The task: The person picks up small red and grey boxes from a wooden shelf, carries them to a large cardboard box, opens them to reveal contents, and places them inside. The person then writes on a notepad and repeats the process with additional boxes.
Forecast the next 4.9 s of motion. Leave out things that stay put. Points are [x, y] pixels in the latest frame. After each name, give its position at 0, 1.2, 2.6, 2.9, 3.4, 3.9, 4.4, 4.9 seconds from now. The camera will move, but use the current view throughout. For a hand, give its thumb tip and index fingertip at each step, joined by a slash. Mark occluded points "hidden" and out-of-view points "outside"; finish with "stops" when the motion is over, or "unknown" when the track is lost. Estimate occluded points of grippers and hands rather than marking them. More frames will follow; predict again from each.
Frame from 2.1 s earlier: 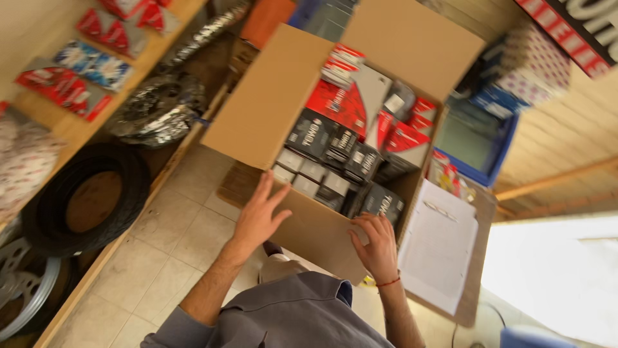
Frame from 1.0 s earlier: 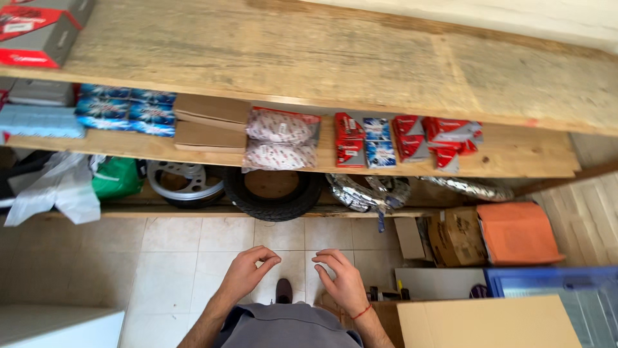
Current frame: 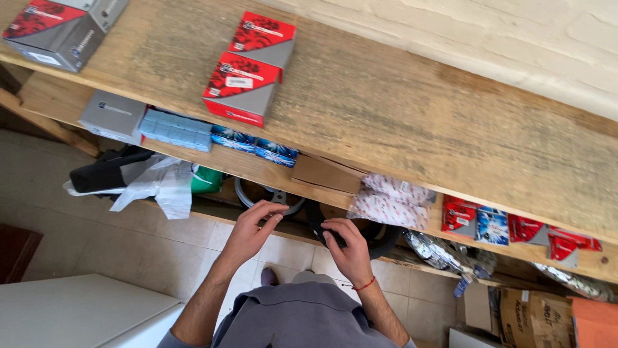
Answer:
red and grey Catiimoto box with barcode sticker: [241, 89] [241, 89] [244, 89] [242, 93] [225, 91] [244, 121] [304, 192] [377, 304]
left hand: [280, 217]/[288, 209] [181, 83]/[201, 70] [214, 99]/[214, 75] [214, 107]/[212, 77] [189, 106]/[195, 65] [204, 134]/[219, 98] [263, 197]/[288, 146] [338, 302]/[376, 258]
right hand: [326, 232]/[322, 225] [266, 126]/[279, 93] [252, 121]/[272, 97] [251, 127]/[271, 106] [240, 132]/[263, 115] [242, 158]/[281, 136] [296, 226]/[342, 207] [356, 334]/[407, 325]

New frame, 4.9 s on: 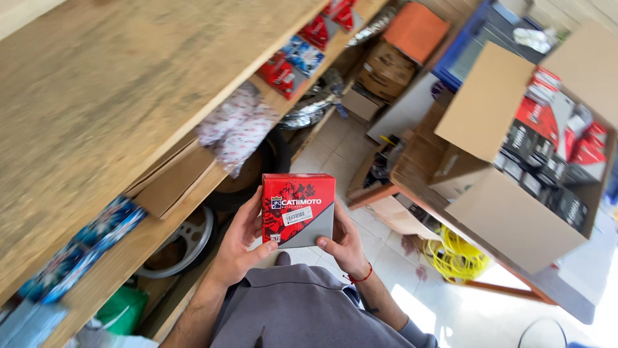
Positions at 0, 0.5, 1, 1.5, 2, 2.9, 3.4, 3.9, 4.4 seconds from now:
red and grey Catiimoto box with barcode sticker: [298, 210] [393, 201] [452, 189] [493, 208] [579, 247] outside [613, 212] [602, 210] [605, 211]
left hand: [278, 247]/[260, 190] [360, 201]/[369, 173] [429, 170]/[445, 157] [482, 187]/[498, 179] [559, 229]/[568, 217] [599, 217]/[601, 197] [587, 204]/[584, 185] [583, 203]/[573, 183] [593, 203]/[582, 185]
right hand: [313, 240]/[327, 191] [386, 233]/[418, 202] [431, 220]/[467, 211] [463, 232]/[499, 237] [549, 268]/[582, 267] [602, 249]/outside [602, 233]/outside [593, 229]/[609, 216] [591, 228]/[607, 215]

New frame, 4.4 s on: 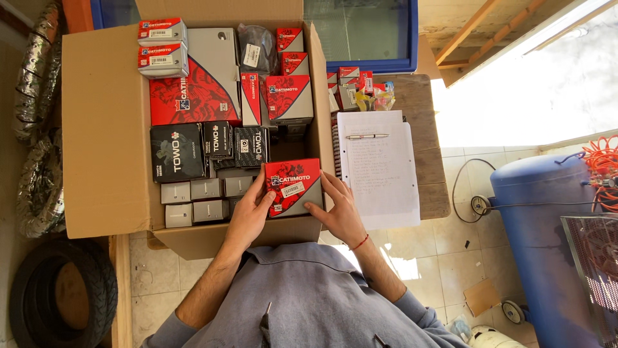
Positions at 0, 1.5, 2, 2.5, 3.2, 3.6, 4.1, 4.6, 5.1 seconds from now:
left hand: [275, 189]/[266, 163] [265, 183]/[265, 167] [272, 180]/[265, 158] [294, 177]/[280, 150] [291, 177]/[281, 152] [294, 178]/[285, 150] [299, 192]/[304, 162] [291, 194]/[296, 171] [295, 187]/[294, 180]
right hand: [305, 207]/[318, 172] [280, 218]/[276, 159] [281, 216]/[284, 153] [280, 212]/[315, 150] [282, 219]/[315, 152] [282, 217]/[317, 154] [299, 208]/[321, 151] [299, 204]/[316, 174] [298, 208]/[312, 178]

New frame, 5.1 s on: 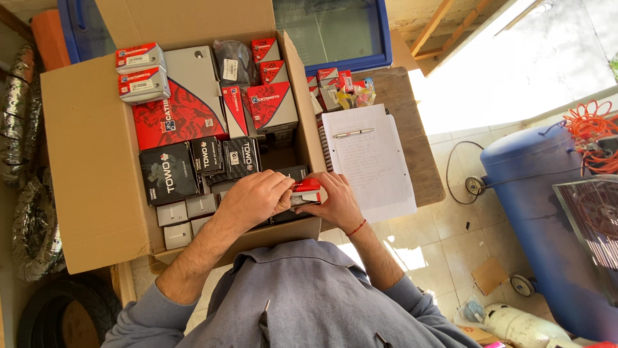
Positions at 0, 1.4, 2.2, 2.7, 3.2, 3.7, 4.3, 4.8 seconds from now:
left hand: [289, 190]/[287, 184] [296, 215]/[284, 163] [292, 213]/[286, 167] [285, 210]/[280, 175] [281, 209]/[277, 175] [280, 211]/[279, 175] [264, 209]/[264, 201] [266, 208]/[263, 198]
right hand: [295, 211]/[304, 180] [298, 209]/[310, 180] [306, 209]/[314, 175] [308, 202]/[308, 193] [317, 202]/[322, 185] [311, 200]/[315, 184] [314, 201]/[318, 189] [313, 201]/[318, 188]

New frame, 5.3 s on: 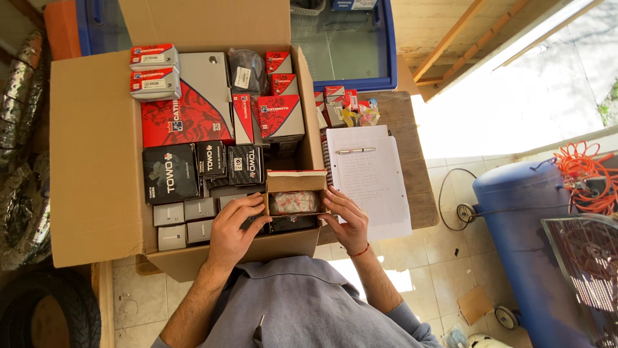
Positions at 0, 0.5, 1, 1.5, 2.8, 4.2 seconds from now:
left hand: [270, 216]/[264, 207] [270, 218]/[265, 206] [250, 221]/[247, 208] [270, 218]/[276, 208] [262, 179]/[267, 161] [277, 223]/[273, 217]

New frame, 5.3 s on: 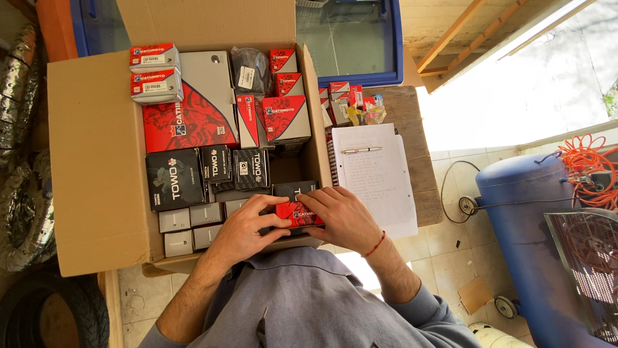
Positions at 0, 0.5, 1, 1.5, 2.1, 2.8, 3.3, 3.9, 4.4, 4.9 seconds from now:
red and grey Catiimoto box with barcode sticker: [300, 214] [296, 212] [296, 196] [289, 156] [288, 149] [288, 156] [288, 162] [287, 170] [285, 170] [283, 175]
left hand: [289, 230]/[287, 226] [287, 226]/[284, 214] [284, 213]/[286, 184] [275, 177]/[269, 133] [265, 186]/[269, 172] [256, 181]/[255, 171] [252, 175]/[252, 166] stops
right hand: [306, 229]/[300, 200] [303, 225]/[298, 199] [301, 208]/[296, 182] [294, 170]/[290, 145] [297, 162]/[293, 137] [292, 166]/[287, 145] [293, 170]/[289, 154] [292, 168]/[289, 164] [289, 165]/[288, 166] [290, 175]/[288, 177]

